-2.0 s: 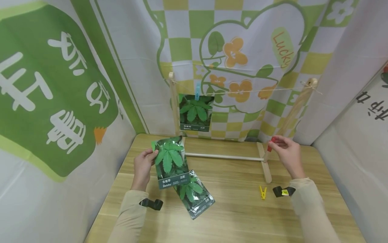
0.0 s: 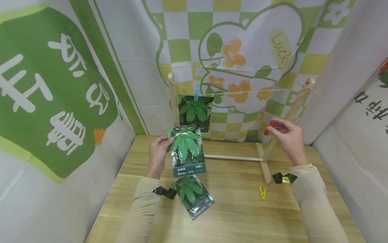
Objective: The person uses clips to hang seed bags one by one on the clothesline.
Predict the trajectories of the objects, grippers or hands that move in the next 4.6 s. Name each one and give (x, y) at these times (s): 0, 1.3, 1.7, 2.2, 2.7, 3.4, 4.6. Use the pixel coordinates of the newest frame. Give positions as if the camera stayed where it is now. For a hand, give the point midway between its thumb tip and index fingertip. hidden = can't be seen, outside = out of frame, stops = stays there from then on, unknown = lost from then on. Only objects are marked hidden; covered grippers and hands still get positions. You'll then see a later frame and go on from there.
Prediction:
green seed bag: (187, 150) (207, 140) (211, 137) (214, 134) (221, 131) (232, 124) (232, 119)
red clip: (269, 128) (259, 108) (254, 98) (249, 89) (242, 85) (237, 93) (237, 97)
left hand: (169, 137) (187, 127) (191, 124) (196, 121) (204, 118) (214, 112) (210, 111)
right hand: (262, 124) (253, 106) (249, 97) (244, 87) (238, 82) (232, 89) (236, 97)

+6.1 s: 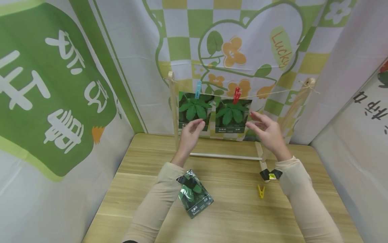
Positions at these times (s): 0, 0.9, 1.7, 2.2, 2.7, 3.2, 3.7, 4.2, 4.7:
left hand: (198, 121) (191, 132) (190, 140) (187, 145) (184, 150) (182, 156) (181, 160) (182, 166) (181, 174)
right hand: (243, 118) (245, 129) (245, 139) (246, 144) (246, 147) (247, 153) (249, 158) (249, 162) (249, 170)

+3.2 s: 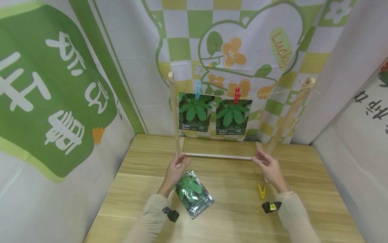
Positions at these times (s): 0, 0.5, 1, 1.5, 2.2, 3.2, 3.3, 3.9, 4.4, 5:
left hand: (183, 156) (181, 161) (183, 167) (181, 175) (179, 182) (176, 186) (176, 186) (176, 180) (176, 184) (175, 179)
right hand: (248, 153) (249, 158) (249, 163) (250, 170) (252, 184) (252, 190) (253, 190) (251, 188) (250, 186) (249, 185)

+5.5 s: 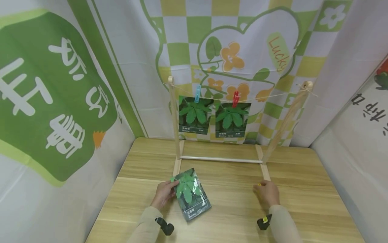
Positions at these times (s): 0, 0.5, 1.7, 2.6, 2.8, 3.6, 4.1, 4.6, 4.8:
green seed bag: (191, 194) (191, 192) (191, 187) (192, 184) (192, 182) (194, 178) (196, 175) (198, 171) (199, 169)
yellow clip: (260, 186) (259, 185) (257, 176) (259, 170) (261, 169) (262, 162) (265, 158) (267, 151) (268, 147)
left hand: (174, 180) (174, 177) (175, 172) (176, 169) (175, 167) (177, 162) (178, 160) (180, 156) (181, 154)
right hand: (250, 183) (250, 178) (250, 170) (253, 164) (254, 163) (255, 156) (258, 152) (260, 146) (260, 143)

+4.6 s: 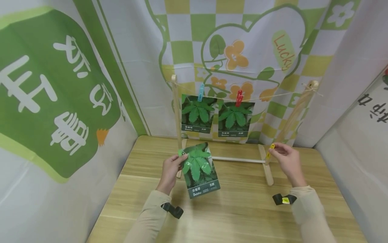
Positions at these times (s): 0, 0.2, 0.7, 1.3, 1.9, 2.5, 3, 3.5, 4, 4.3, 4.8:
green seed bag: (200, 170) (201, 168) (204, 163) (209, 154) (216, 148) (223, 145) (230, 142) (238, 142) (244, 142) (249, 139) (264, 134)
yellow clip: (270, 151) (272, 147) (271, 143) (272, 137) (274, 126) (274, 114) (275, 104) (274, 96) (277, 90) (277, 88) (276, 94)
left hand: (182, 155) (183, 153) (186, 148) (191, 140) (197, 134) (204, 132) (211, 130) (219, 131) (225, 133) (228, 131) (245, 124)
right hand: (263, 146) (264, 143) (263, 139) (264, 134) (266, 123) (266, 112) (268, 102) (268, 93) (273, 85) (273, 83) (271, 87)

